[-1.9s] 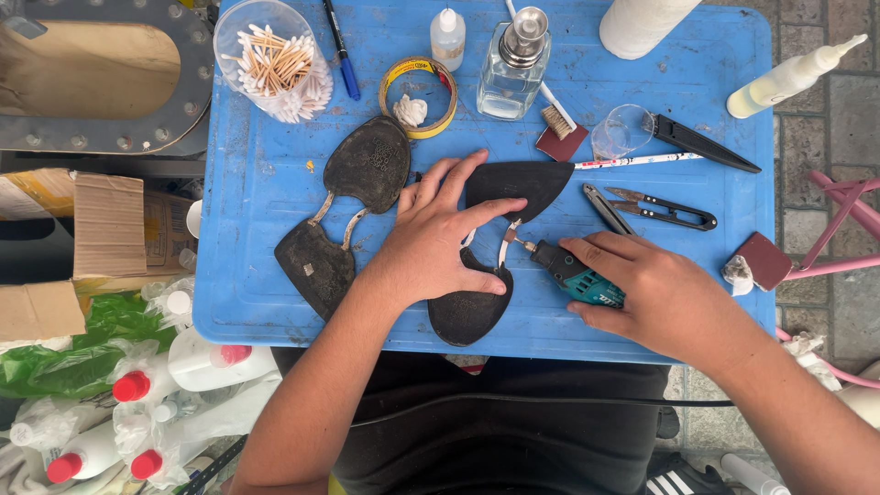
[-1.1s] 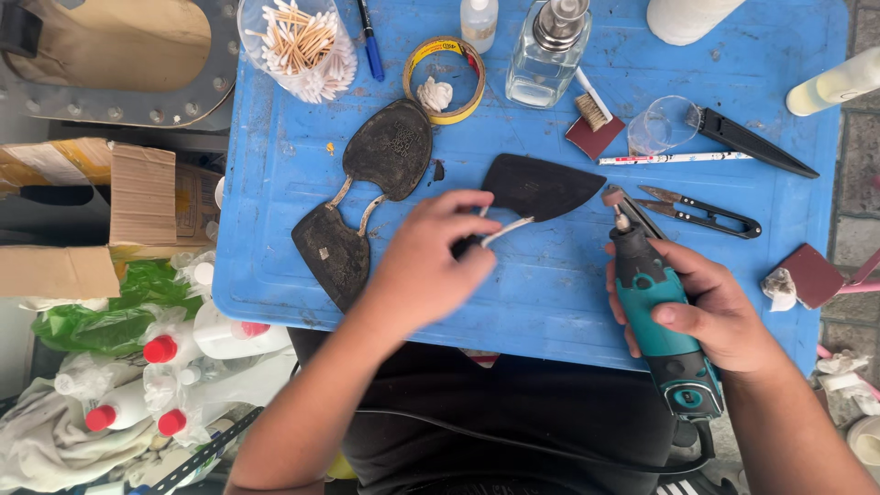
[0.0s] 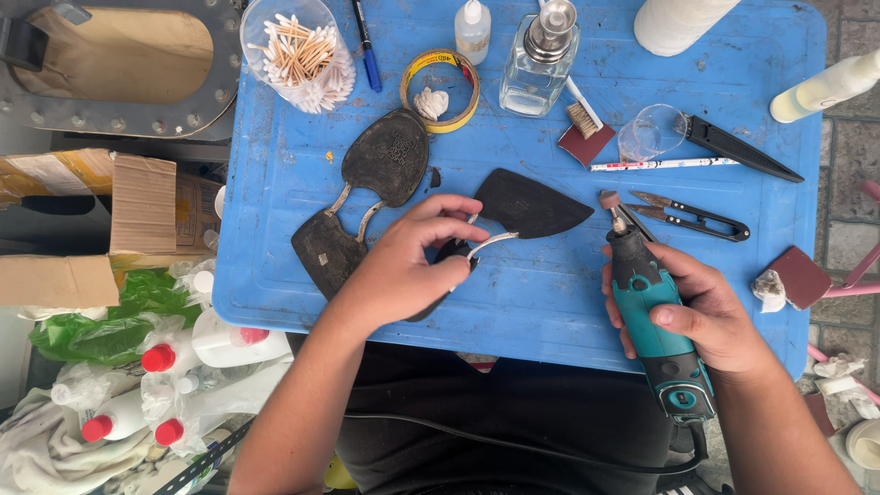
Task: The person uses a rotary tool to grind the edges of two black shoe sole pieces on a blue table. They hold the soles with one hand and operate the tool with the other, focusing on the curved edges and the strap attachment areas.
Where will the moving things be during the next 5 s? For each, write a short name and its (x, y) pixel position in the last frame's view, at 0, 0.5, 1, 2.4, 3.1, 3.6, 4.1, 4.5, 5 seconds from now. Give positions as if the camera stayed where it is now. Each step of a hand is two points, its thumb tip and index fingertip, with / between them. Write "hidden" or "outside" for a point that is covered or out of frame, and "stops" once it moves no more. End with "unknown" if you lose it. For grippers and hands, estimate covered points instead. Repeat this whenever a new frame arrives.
teal and black rotary tool: (655, 313) (662, 316) (670, 320) (670, 305) (648, 299) (598, 291) stops
black sole piece with white straps: (495, 231) (523, 235) (507, 256) (443, 248) (491, 232) stops
left hand: (461, 265)/(481, 241) (505, 287)/(506, 269) (499, 259)/(514, 257) (465, 294)/(462, 216) (503, 288)/(513, 227) (497, 310)/(527, 205) stops
right hand: (657, 313)/(613, 252) (672, 319)/(624, 252) (692, 321)/(630, 256) (698, 292)/(634, 235) (616, 306)/(615, 250) (563, 319)/(571, 248) (566, 320)/(565, 246) (564, 320)/(559, 246) (569, 320)/(558, 243)

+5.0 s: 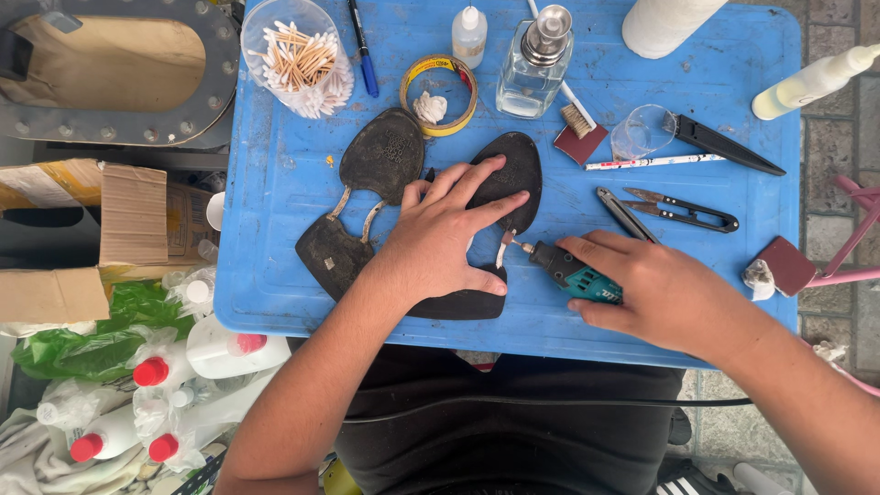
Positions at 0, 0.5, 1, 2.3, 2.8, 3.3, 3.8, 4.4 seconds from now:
right hand: (569, 315)/(555, 241) (573, 314)/(554, 237) (574, 316)/(553, 241) (580, 323)/(547, 246) (591, 323)/(557, 248) stops

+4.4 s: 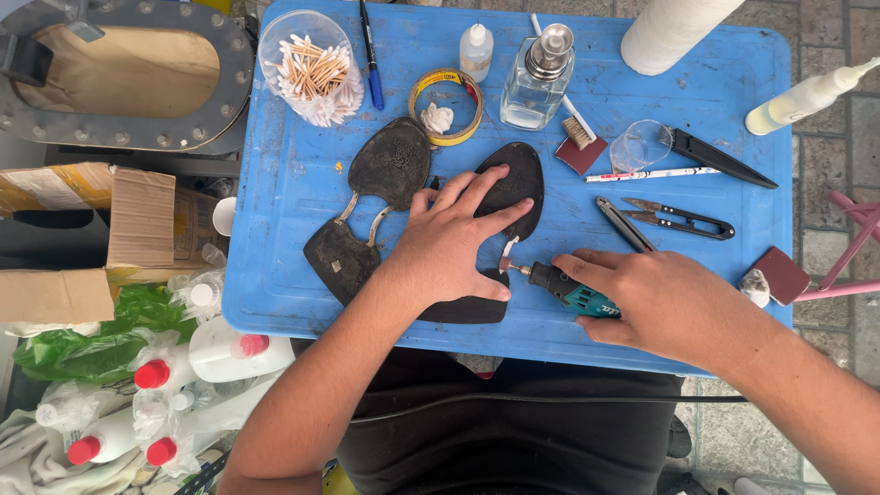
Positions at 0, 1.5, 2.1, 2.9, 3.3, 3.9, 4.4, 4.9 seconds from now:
teal and black rotary tool: (598, 301) (600, 293) (596, 299) (593, 295) (592, 300) (593, 300) (621, 307) (640, 321)
left hand: (500, 313)/(529, 211) (500, 316)/(530, 211) (496, 318)/(531, 208) (496, 318)/(530, 206) (497, 319)/(531, 207) (498, 320)/(531, 208) (472, 261)/(458, 225) (439, 266)/(449, 246)
right hand: (588, 335)/(556, 261) (578, 321)/(554, 247) (579, 325)/(553, 255) (575, 321)/(558, 252) (577, 324)/(553, 254) (579, 324)/(553, 257) (594, 337)/(584, 260) (637, 332)/(596, 270)

